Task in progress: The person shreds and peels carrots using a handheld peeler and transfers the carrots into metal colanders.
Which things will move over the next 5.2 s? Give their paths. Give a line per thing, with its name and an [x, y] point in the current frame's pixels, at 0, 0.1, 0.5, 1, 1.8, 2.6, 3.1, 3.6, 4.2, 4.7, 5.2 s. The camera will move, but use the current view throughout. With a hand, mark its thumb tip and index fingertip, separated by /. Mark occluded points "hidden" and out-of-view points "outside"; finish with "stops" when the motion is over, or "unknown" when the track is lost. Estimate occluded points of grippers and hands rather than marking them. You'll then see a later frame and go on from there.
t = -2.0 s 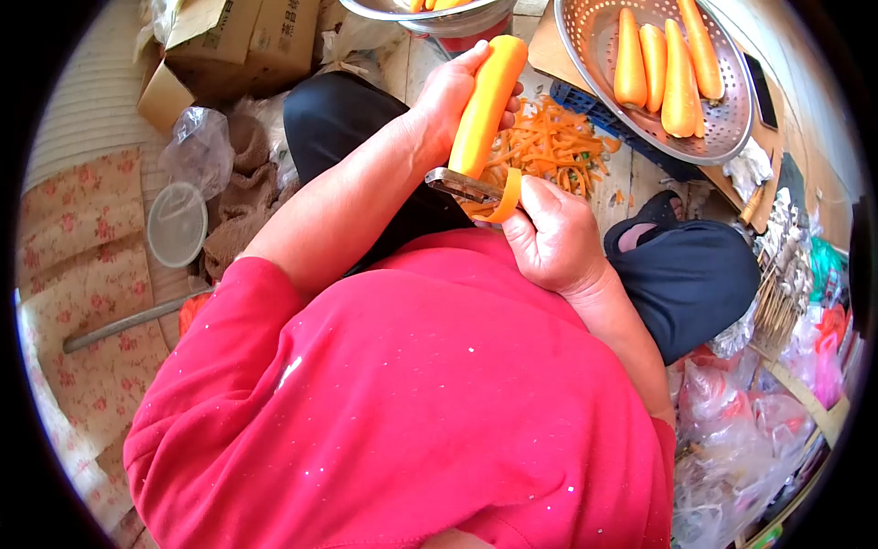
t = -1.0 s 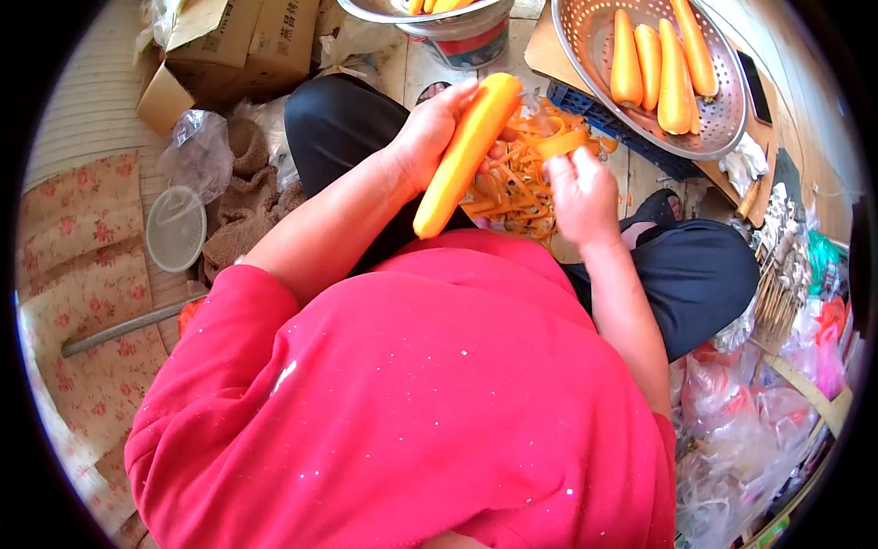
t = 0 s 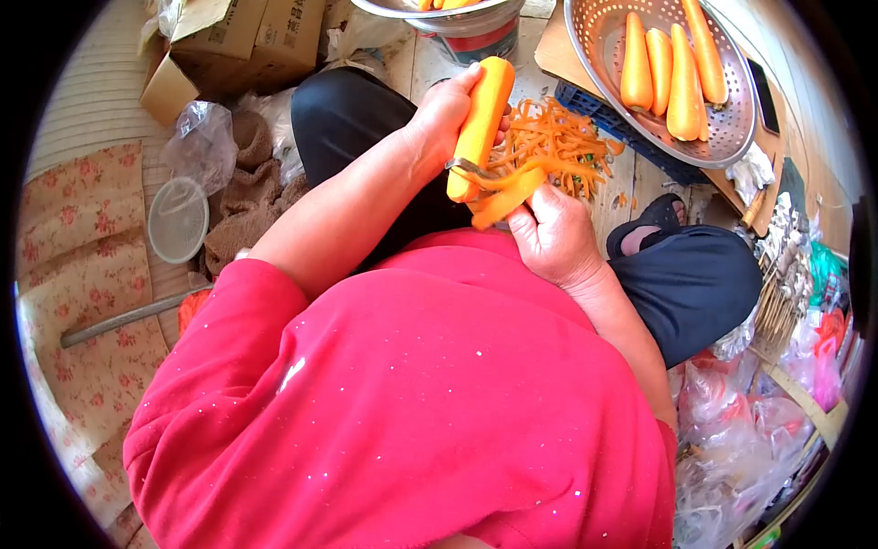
metal handheld peeler: [480, 174] [486, 168] [573, 123] [556, 165] [542, 180] [542, 181] [578, 156] [483, 166] [565, 126] [485, 186] [569, 128]
slender carrot: [480, 128] [484, 131] [481, 167] [439, 37] outside outside outside hidden hidden hidden hidden
long carrot with a lengthwise crack: [635, 65] [635, 65] [635, 65] [635, 65] [635, 65] [643, 63] outside [493, 101] [499, 174] [487, 131] [485, 185]
left hand: [475, 66]/[502, 93] [481, 68]/[507, 98] [513, 100]/[532, 143] outside/[463, 5] outside [636, 76]/[658, 71] outside [467, 52]/[502, 72] [502, 121]/[532, 149] [471, 77]/[507, 100] [497, 125]/[525, 158]
right hand: [509, 199]/[514, 187] [510, 201]/[517, 190] [575, 146]/[576, 159] [566, 185]/[571, 190] [554, 199]/[564, 205] [554, 201]/[562, 202] [574, 166]/[571, 185] [498, 197]/[509, 194] [573, 155]/[574, 158] [500, 212]/[511, 212] [574, 152]/[574, 163]

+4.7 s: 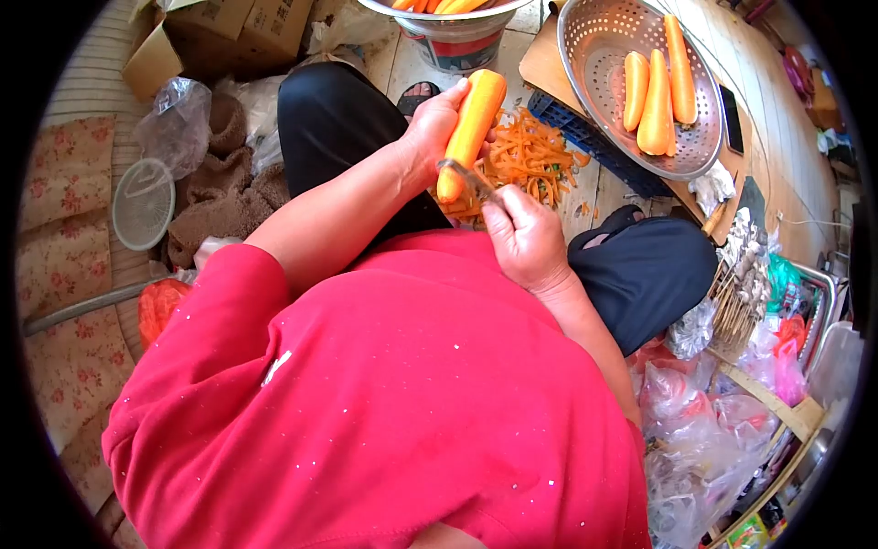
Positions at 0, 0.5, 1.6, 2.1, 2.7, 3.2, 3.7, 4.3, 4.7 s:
metal handheld peeler: [473, 181] [548, 136] [550, 140] [467, 175] [540, 126] [533, 129] [486, 158] [553, 130] [540, 148]
long carrot with a lengthwise crack: [471, 133] [468, 183] [472, 192] [457, 130] [459, 151] [470, 168] [462, 130] [476, 169] [480, 167]
left hand: [465, 80]/[494, 105] [488, 126]/[509, 160] [503, 131]/[516, 168] [451, 75]/[482, 99] [468, 81]/[500, 114] [495, 107]/[513, 140] [455, 71]/[483, 96] [512, 133]/[517, 129] [520, 150]/[513, 109]
right hand: [486, 206]/[496, 208] [551, 159]/[549, 169] [548, 156]/[550, 166] [488, 197]/[495, 199] [543, 153]/[542, 165] [534, 155]/[536, 168] [495, 183]/[503, 194] [551, 153]/[546, 166] [537, 162]/[532, 180]

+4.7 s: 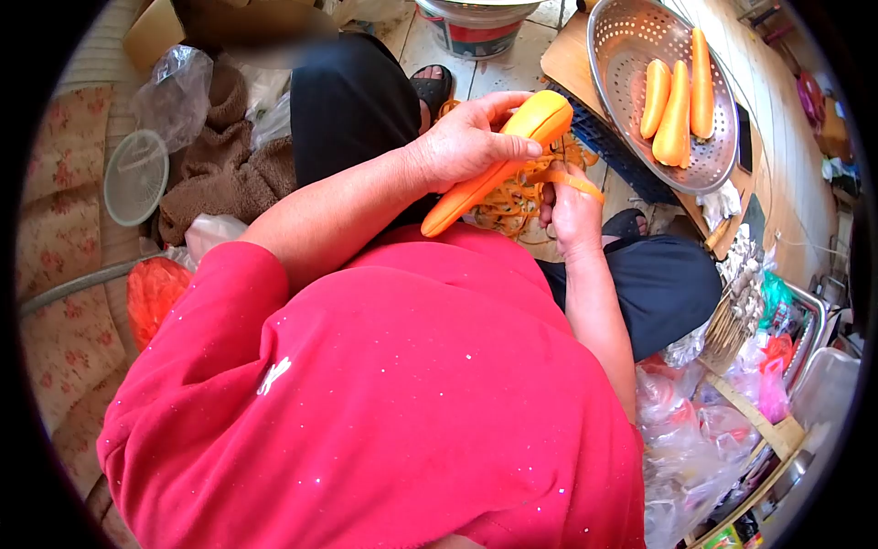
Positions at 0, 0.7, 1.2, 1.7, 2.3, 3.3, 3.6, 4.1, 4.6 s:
metal handheld peeler: [560, 148] [576, 134] [585, 131] [549, 188] [549, 191] [519, 184] [581, 143] [542, 155] [543, 147]
long carrot with a lengthwise crack: [499, 162] [505, 166] [508, 173] [506, 143] [509, 144] [531, 160] [516, 179] [499, 173] [485, 175]
left hand: [546, 150]/[539, 106] [543, 167]/[547, 113] [546, 178]/[551, 120] [541, 107]/[538, 97] [543, 109]/[528, 93] [546, 105]/[559, 114] [533, 123]/[553, 134] [523, 117]/[537, 133] [513, 118]/[527, 138]
right hand: [556, 161]/[548, 179] [560, 153]/[549, 155] [554, 153]/[550, 150] [542, 198]/[543, 199] [547, 212]/[551, 217] [531, 214]/[547, 216] [583, 176]/[594, 186] [551, 185]/[559, 195] [553, 173]/[558, 182]

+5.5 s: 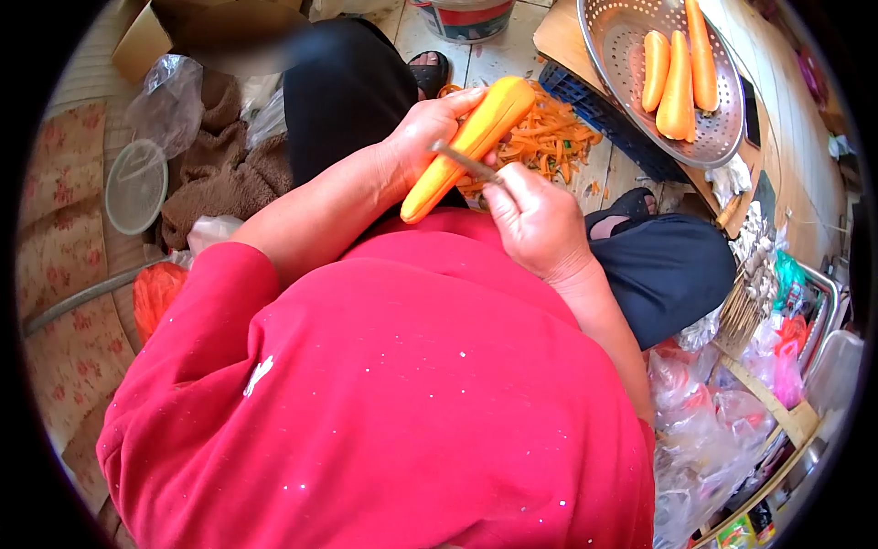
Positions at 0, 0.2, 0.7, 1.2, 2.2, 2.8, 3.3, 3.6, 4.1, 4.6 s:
metal handheld peeler: [469, 163] [469, 157] [506, 126] [534, 101] [552, 101] [491, 147] [542, 115] [497, 144] [565, 100] [588, 104]
long carrot with a lengthwise crack: [469, 145] [470, 144] [462, 144] [467, 155] [471, 157] [469, 141] [466, 137] [470, 142] [464, 150] [465, 169]
left hand: [477, 90]/[502, 111] [469, 85]/[502, 112] [465, 82]/[497, 113] [481, 90]/[514, 129] [472, 88]/[513, 119] [471, 73]/[502, 105] [475, 72]/[506, 102] [480, 74]/[507, 108] [478, 71]/[511, 112] [493, 102]/[514, 156]
right hand: [490, 187]/[502, 186] [484, 183]/[504, 183] [519, 153]/[528, 162] [545, 126]/[556, 138] [559, 127]/[568, 138] [504, 179]/[514, 183] [548, 149]/[553, 163] [511, 171]/[526, 174] [567, 131]/[568, 146] [587, 123]/[582, 142]

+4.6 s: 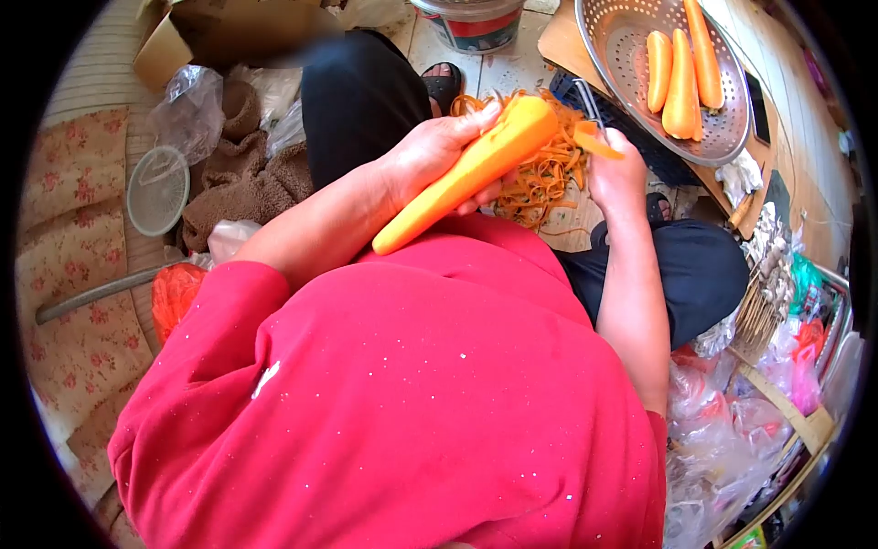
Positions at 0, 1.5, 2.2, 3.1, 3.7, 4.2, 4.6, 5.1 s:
metal handheld peeler: [590, 106] [486, 156] [567, 101] [494, 153] [503, 145] [551, 115] [574, 130] [528, 165]
long carrot with a lengthwise crack: [469, 170] [470, 141] [474, 157] [467, 147] [466, 149] [463, 160] [454, 150] outside
left hand: [493, 105]/[517, 156] [476, 69]/[506, 101] [490, 85]/[519, 127] [480, 74]/[513, 109] [484, 78]/[517, 109] [521, 116]/[525, 125] [508, 129]/[520, 108] outside
right hand: [590, 124]/[587, 144] [505, 180]/[520, 181] [569, 128]/[575, 141] [511, 177]/[526, 181] [523, 169]/[534, 169] [559, 142]/[570, 159] [576, 151]/[580, 165] [538, 191]/[546, 188]

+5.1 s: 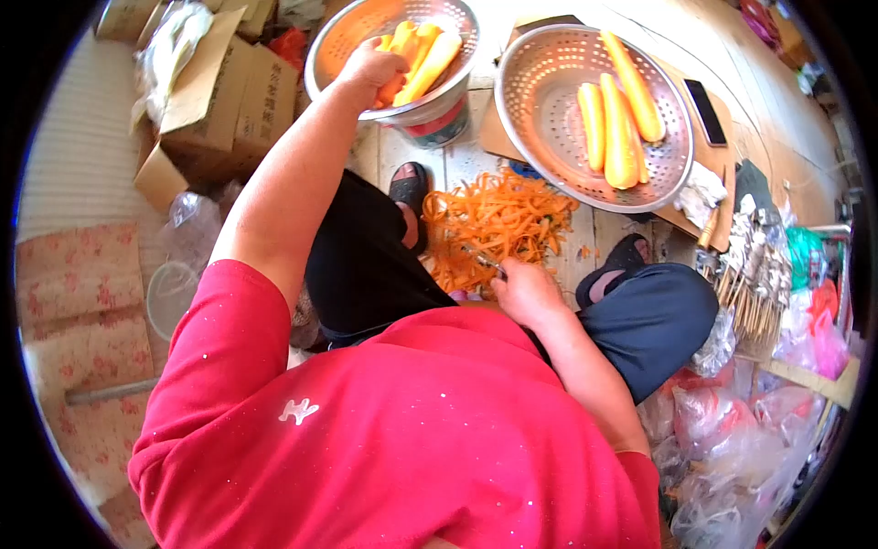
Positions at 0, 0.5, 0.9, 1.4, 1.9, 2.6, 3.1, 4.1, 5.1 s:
metal handheld peeler: [484, 261] [495, 253] [505, 252] [535, 235] [433, 287] [534, 190] [425, 297] [521, 201] [426, 277]
thick tapered carrot: [619, 135] [619, 135] [610, 141] [478, 132] [450, 226] [445, 269] [446, 241] [431, 283] [430, 228]
left hand: [408, 64]/[386, 38] [552, 89]/[580, 68] [605, 152]/[635, 152] [474, 77]/[484, 75] [425, 170]/[460, 194] [440, 213]/[473, 237] [430, 184]/[462, 208] [433, 224]/[470, 251] [409, 176]/[444, 192]
right hand: [496, 282]/[506, 276] [510, 275]/[515, 272] [518, 279]/[529, 277] [530, 245]/[538, 250] [450, 306]/[459, 307] [538, 215]/[545, 226] [442, 312]/[457, 310] [528, 218]/[534, 233] [446, 298]/[454, 297]

